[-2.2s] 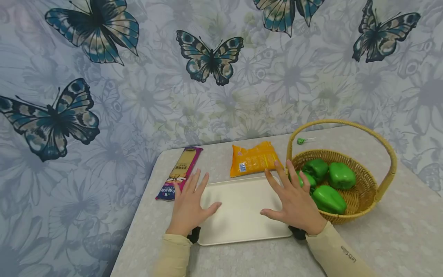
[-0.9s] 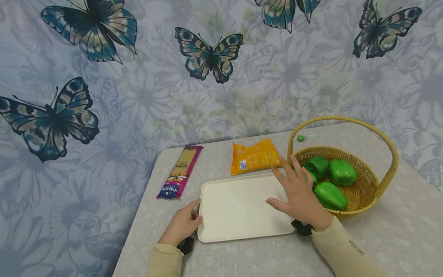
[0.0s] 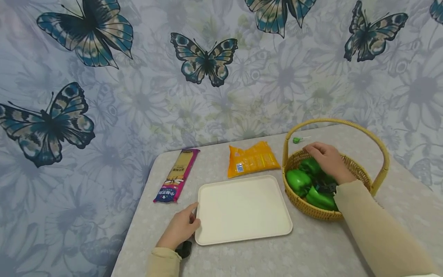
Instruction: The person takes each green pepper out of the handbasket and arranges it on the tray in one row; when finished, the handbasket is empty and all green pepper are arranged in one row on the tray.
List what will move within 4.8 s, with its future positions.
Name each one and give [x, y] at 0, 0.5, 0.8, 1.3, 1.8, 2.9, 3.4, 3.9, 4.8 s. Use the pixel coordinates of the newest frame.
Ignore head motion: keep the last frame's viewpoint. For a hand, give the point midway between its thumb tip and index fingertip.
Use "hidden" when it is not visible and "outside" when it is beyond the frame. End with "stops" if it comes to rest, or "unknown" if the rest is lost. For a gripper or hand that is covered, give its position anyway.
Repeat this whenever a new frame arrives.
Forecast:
right hand: [300, 148] [296, 160] [296, 164] [297, 161] [299, 158] [304, 156] [297, 159] stops

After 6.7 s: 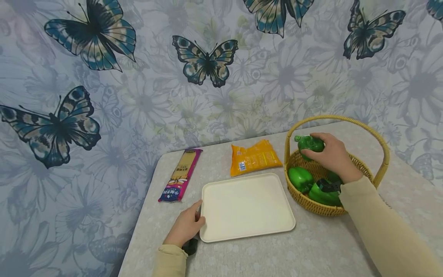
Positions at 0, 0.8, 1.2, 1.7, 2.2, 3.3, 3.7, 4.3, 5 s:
dark green bell pepper: [310, 146] [294, 165] [272, 172] [239, 176] [217, 183] [208, 185] stops
right hand: [300, 143] [284, 162] [261, 169] [229, 175] [208, 180] [199, 182] [197, 183] [199, 179] [245, 162]

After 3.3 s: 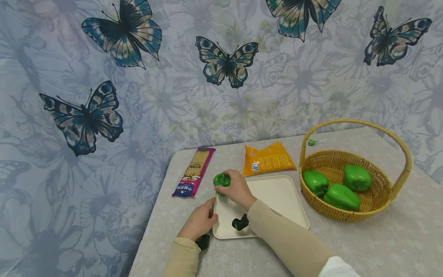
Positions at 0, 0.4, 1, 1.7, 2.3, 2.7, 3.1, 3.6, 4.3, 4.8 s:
right hand: [214, 180] [212, 180] [214, 177] [262, 162] [309, 151] [313, 157] [309, 162] [306, 168] [304, 174] [305, 172]

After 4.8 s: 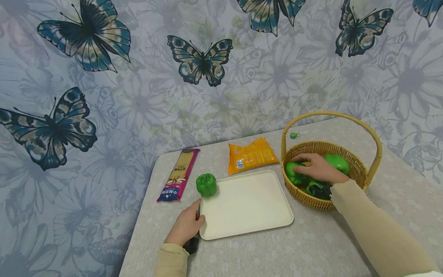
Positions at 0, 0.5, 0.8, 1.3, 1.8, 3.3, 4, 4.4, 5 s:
green bell pepper: [297, 172] [297, 172] [297, 171] [297, 171] [298, 170] [296, 165] [298, 162] [296, 160] [299, 154]
right hand: [285, 165] [287, 161] [288, 160] [288, 159] [292, 160] [287, 161] [289, 156] [288, 153] [290, 148]

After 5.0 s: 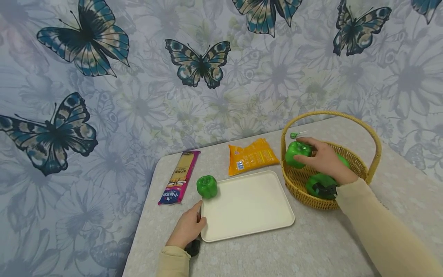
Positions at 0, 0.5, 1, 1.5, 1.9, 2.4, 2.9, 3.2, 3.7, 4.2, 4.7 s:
green bell pepper: [298, 155] [276, 162] [234, 181] [227, 179] [226, 181] stops
right hand: [289, 149] [265, 158] [224, 177] [217, 176] [215, 178] [215, 179] [230, 170] [256, 158] [291, 152] [289, 168] [291, 165]

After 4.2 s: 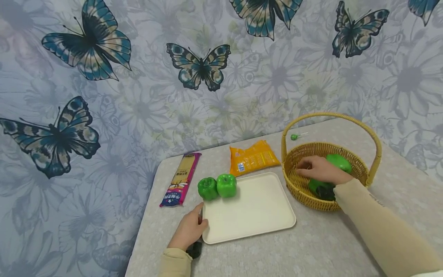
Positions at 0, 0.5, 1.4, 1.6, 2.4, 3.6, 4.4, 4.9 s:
green bell pepper: [321, 187] [319, 183] [313, 176] [311, 175] [307, 168] [304, 169] [303, 166] [302, 161]
right hand: [290, 169] [292, 166] [293, 161] [291, 162] [292, 160] [290, 162] [290, 160] [291, 155]

